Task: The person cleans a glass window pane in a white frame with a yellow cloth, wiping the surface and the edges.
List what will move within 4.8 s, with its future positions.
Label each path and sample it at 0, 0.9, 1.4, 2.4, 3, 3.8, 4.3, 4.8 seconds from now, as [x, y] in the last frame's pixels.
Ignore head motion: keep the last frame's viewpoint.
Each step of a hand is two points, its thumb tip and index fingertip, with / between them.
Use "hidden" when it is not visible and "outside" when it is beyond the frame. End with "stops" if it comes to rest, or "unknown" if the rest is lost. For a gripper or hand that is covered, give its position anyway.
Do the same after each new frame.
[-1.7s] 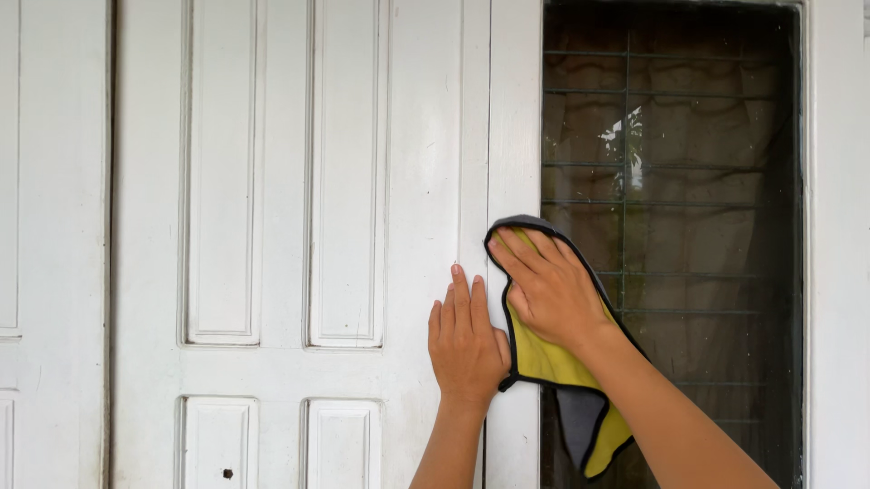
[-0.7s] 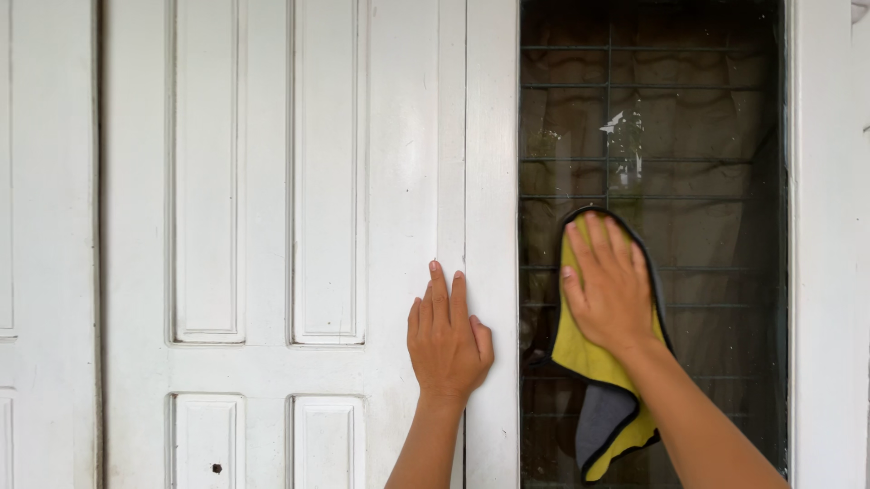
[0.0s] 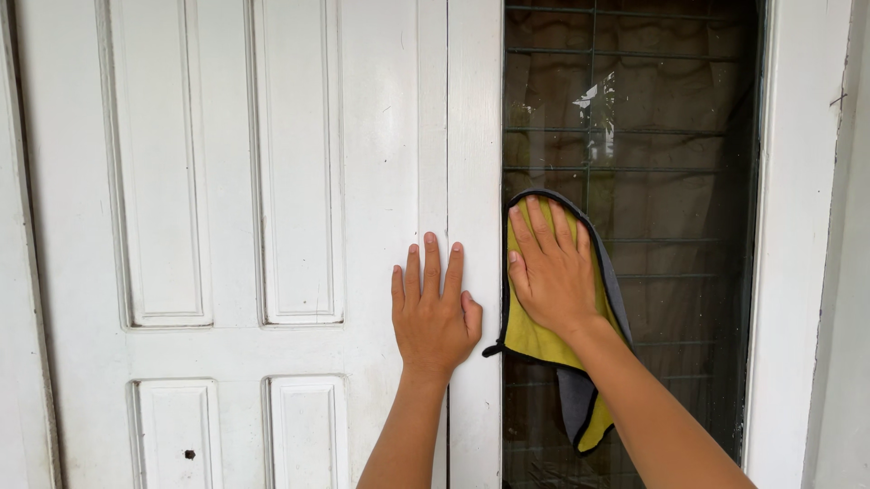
yellow and gray cloth: [560, 315] [557, 306] [680, 346] [606, 402] [604, 426] [575, 382] [654, 366] [687, 340]
left hand: [460, 295]/[455, 243] [457, 295]/[455, 245] [458, 293]/[460, 247] [493, 311]/[478, 263] [494, 311]/[479, 264] [492, 309]/[479, 264] [475, 314]/[460, 273] [479, 314]/[466, 278]
right hand: [516, 255]/[517, 209] [508, 236]/[511, 192] [656, 261]/[671, 218] [565, 342]/[574, 299] [566, 375]/[566, 328] [538, 335]/[537, 287] [624, 310]/[632, 262] [663, 274]/[687, 226]

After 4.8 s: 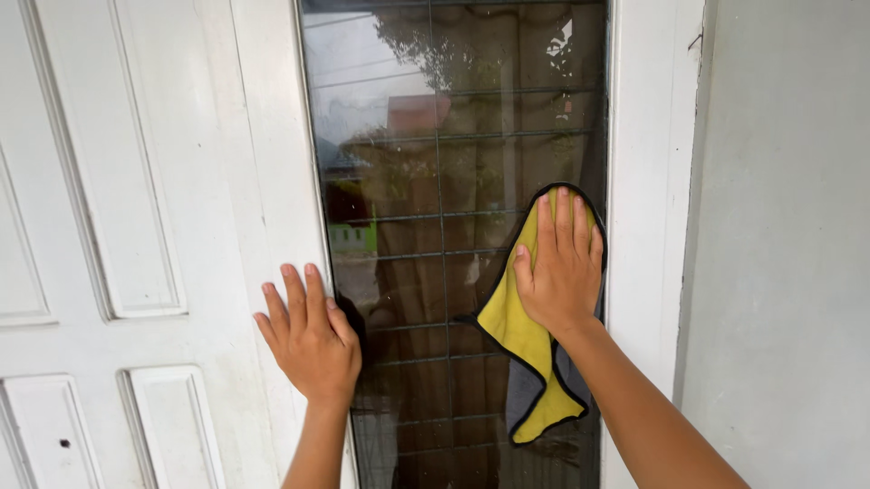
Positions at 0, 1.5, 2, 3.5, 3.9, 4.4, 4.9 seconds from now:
yellow and gray cloth: [541, 315] [496, 257] [374, 267] [565, 308] [562, 325] stops
left hand: [327, 299]/[310, 264] [334, 303]/[313, 266] [334, 304]/[318, 271] [606, 309]/[594, 258] [603, 314]/[607, 272] stops
right hand: [523, 248]/[545, 197] [475, 181]/[502, 128] [336, 204]/[330, 149] [643, 257]/[630, 222] [633, 274]/[632, 231] [643, 279]/[638, 240] [646, 279]/[639, 240]

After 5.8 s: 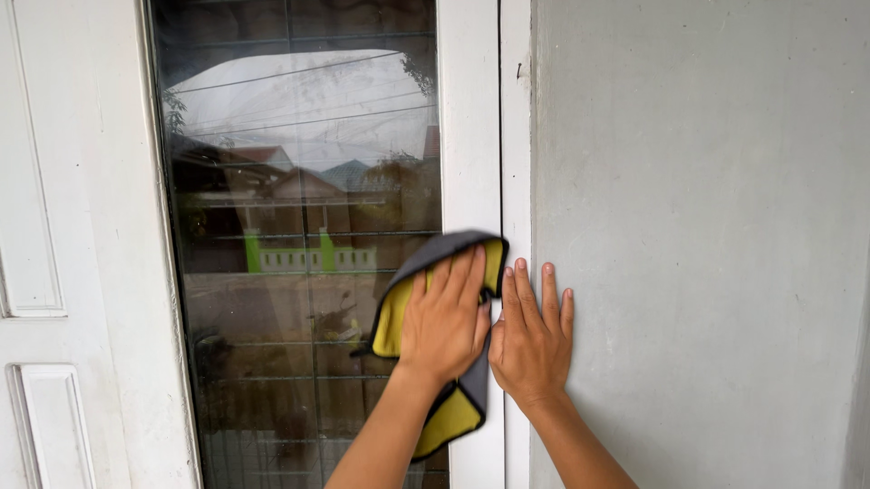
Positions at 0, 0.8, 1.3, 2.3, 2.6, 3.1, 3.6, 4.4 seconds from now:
yellow and gray cloth: [438, 333] [434, 302] [441, 368] [434, 347] [433, 287] [429, 353] [443, 278] [447, 254]
left hand: [487, 310]/[477, 251] [480, 277]/[478, 217] [481, 322]/[489, 307] [479, 305]/[495, 252] [482, 229]/[483, 168] [483, 320]/[495, 262] [490, 220]/[488, 156] [489, 188]/[474, 126]
right hand: [510, 315]/[509, 273] [513, 317]/[510, 275] [516, 320]/[512, 276] [517, 319]/[511, 276] [515, 317]/[509, 274] [516, 320]/[512, 281] [515, 317]/[509, 274] [528, 334]/[513, 274]

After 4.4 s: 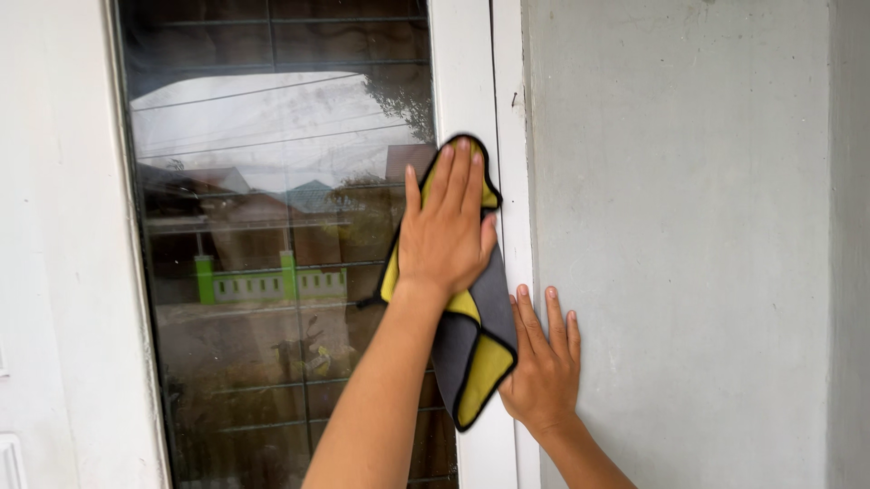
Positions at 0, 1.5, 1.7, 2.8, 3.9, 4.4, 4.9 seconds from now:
yellow and gray cloth: [451, 283] [395, 297] [352, 277] [262, 299] [227, 360] [392, 373] [228, 407]
left hand: [492, 214]/[475, 154] [421, 221]/[391, 169] [350, 202]/[310, 160] [250, 215]/[205, 171] [229, 283]/[185, 237] [434, 308]/[412, 252] [246, 327]/[204, 279]
right hand: [533, 358]/[515, 299] [503, 270]/[495, 225] [504, 269]/[494, 223] [505, 272]/[496, 225] stops

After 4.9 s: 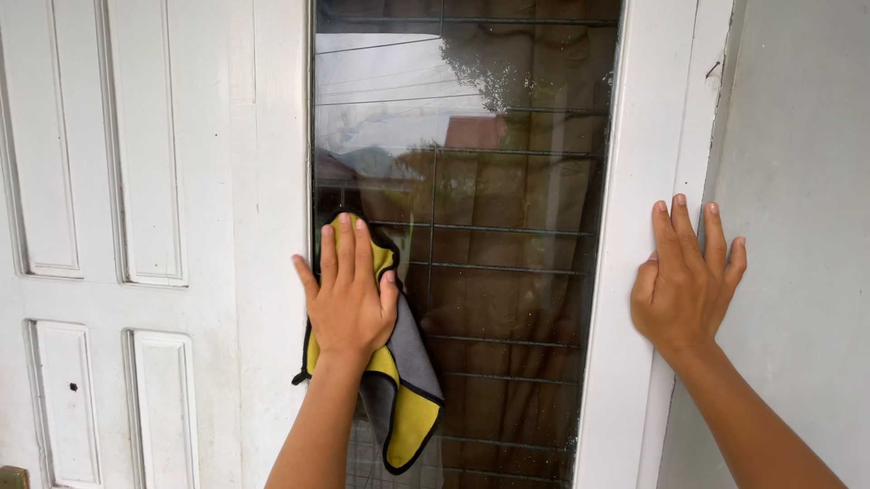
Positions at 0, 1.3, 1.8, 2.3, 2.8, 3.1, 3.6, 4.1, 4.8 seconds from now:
yellow and gray cloth: [370, 342] [559, 308] [580, 359] [610, 284] [604, 379] [610, 318] [613, 356] [552, 321] [457, 351]
left hand: [388, 272]/[357, 222] [605, 248]/[609, 188] [632, 319]/[647, 256] [666, 216]/[670, 150] [658, 335]/[666, 276] [656, 254]/[656, 190] [673, 307]/[681, 252] [595, 254]/[589, 198] [495, 291]/[482, 232]
right hand: [660, 257]/[659, 207] [648, 297]/[645, 256] [688, 296]/[685, 251] [692, 301]/[681, 253] [695, 301]/[687, 256] [698, 301]/[691, 255] [702, 300]/[701, 255] [697, 305]/[685, 259] [619, 309]/[602, 263]

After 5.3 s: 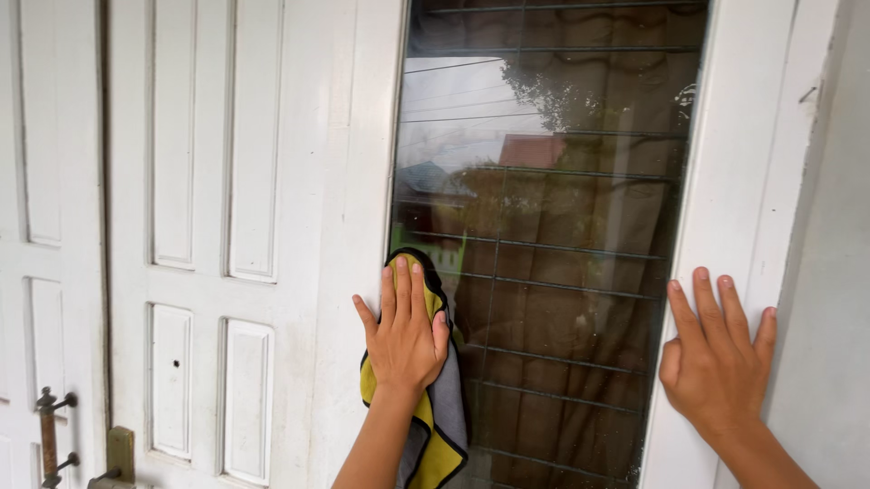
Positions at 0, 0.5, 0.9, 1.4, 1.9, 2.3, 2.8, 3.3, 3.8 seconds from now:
yellow and gray cloth: [415, 374] [598, 405] [467, 387] [527, 379] [621, 336] [583, 434] [461, 422] outside outside
left hand: [439, 311]/[412, 265] [642, 358]/[625, 299] [496, 329]/[479, 276] [562, 318]/[539, 265] [679, 275]/[679, 217] [623, 392]/[647, 344] [466, 352]/[466, 318] outside outside
right hand: [687, 337]/[672, 286] [694, 336]/[674, 286] [691, 337]/[670, 290] [705, 336]/[712, 288] [712, 336]/[716, 290] [698, 339]/[701, 298] [657, 420]/[661, 358] outside outside

